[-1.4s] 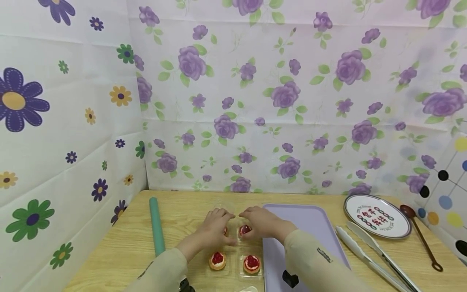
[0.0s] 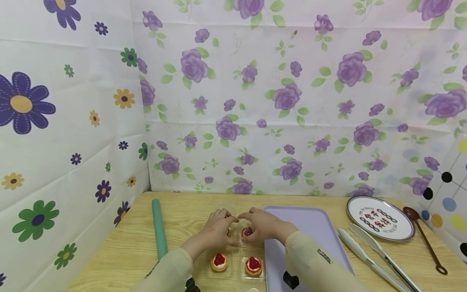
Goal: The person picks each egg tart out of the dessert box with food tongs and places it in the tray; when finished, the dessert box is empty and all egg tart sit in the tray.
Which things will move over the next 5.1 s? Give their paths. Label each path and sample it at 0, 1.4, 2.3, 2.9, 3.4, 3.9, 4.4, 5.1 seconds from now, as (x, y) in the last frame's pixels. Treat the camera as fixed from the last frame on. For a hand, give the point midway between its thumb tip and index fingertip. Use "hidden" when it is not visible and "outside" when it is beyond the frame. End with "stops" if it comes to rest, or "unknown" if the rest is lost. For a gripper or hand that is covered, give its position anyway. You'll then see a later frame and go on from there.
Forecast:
clear plastic dessert box lid: (248, 230) (272, 215) (255, 210) (252, 204) (251, 203) (252, 208) stops
left hand: (237, 230) (238, 225) (249, 210) (244, 203) (244, 202) (244, 206) (244, 208) (242, 200)
right hand: (238, 227) (258, 215) (255, 207) (253, 202) (253, 202) (252, 206) (253, 209) (256, 193)

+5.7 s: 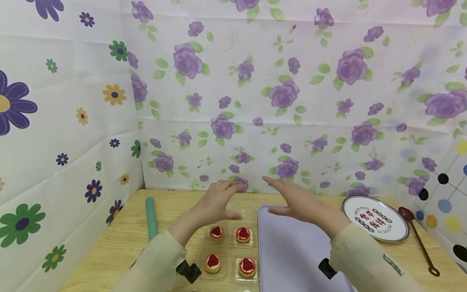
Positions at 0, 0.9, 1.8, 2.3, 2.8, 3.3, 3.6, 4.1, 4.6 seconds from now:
white-tipped metal food tongs: (378, 262) (378, 262) (378, 262) (378, 262) (373, 259) (373, 258) (372, 257) (372, 258) (371, 250)
left hand: (242, 200) (235, 240) (232, 258) (234, 256) stops
right hand: (262, 192) (310, 232) (341, 257) (354, 255) (366, 255) (371, 260) (373, 263) (372, 263) (373, 255)

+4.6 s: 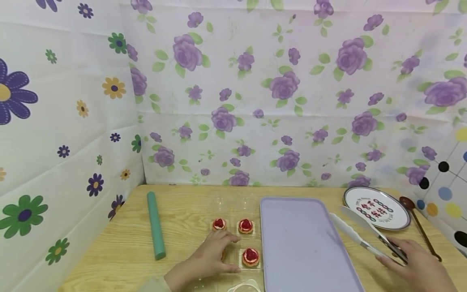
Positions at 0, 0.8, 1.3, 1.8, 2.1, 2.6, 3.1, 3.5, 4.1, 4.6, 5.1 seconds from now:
white-tipped metal food tongs: (373, 239) (344, 239) (319, 245) (287, 255) (275, 259) (260, 258) (254, 256) (249, 255) (251, 253) (256, 248) (264, 243)
egg tart with red topping: (250, 257) (250, 257) (250, 257) (250, 257) (250, 257) (250, 257) (250, 257) (248, 255) (249, 254) (253, 246) (263, 238)
right hand: (375, 244) (349, 241) (331, 243) (308, 245) (298, 247) (287, 247) (283, 246) (280, 247) (279, 245) (284, 241) (297, 238)

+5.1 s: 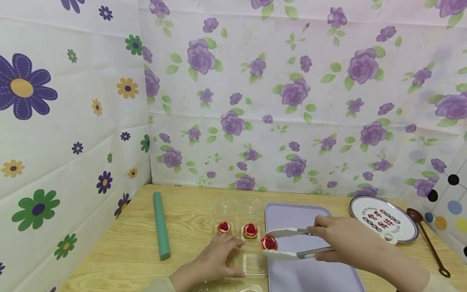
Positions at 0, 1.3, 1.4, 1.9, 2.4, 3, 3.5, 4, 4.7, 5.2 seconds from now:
white-tipped metal food tongs: (303, 243) (340, 263) (342, 265) (346, 269) (353, 273) (355, 268) (341, 254) (316, 246) (286, 245) (266, 248)
egg tart with red topping: (269, 243) (303, 258) (305, 260) (308, 265) (312, 268) (313, 272) stops
left hand: (243, 255) (242, 255) (242, 255) (243, 255) (243, 255) (243, 254) (234, 247) (219, 247) (212, 251) (211, 253)
right hand: (305, 244) (343, 263) (344, 266) (348, 270) (357, 275) (363, 268) (347, 256) (319, 247) (288, 242) (268, 245)

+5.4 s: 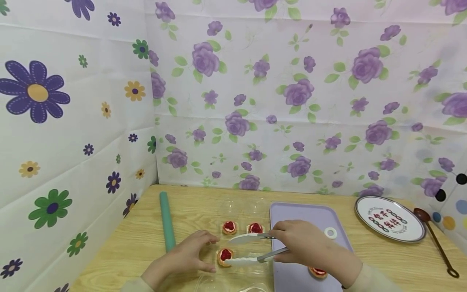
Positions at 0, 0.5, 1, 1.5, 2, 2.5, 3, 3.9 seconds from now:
white-tipped metal food tongs: (265, 247) (258, 247) (253, 246) (254, 245) (257, 241) (273, 234) (291, 237) (321, 254)
egg tart with red topping: (225, 257) (225, 257) (225, 257) (226, 255) (229, 248) (239, 237) (254, 234) (282, 248)
right hand: (267, 244) (262, 246) (257, 247) (257, 247) (261, 242) (276, 235) (294, 237) (326, 256)

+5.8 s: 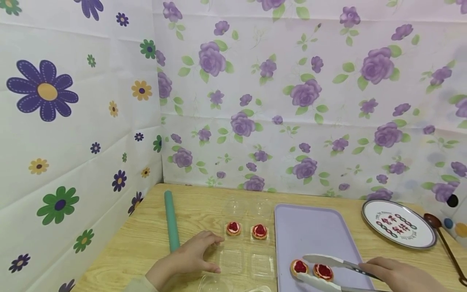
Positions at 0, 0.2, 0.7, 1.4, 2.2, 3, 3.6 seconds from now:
white-tipped metal food tongs: hidden (351, 274) (344, 260) (329, 240) (299, 227) (288, 225) (284, 224)
left hand: (221, 251) (221, 250) (220, 241) (232, 223) (248, 224) stops

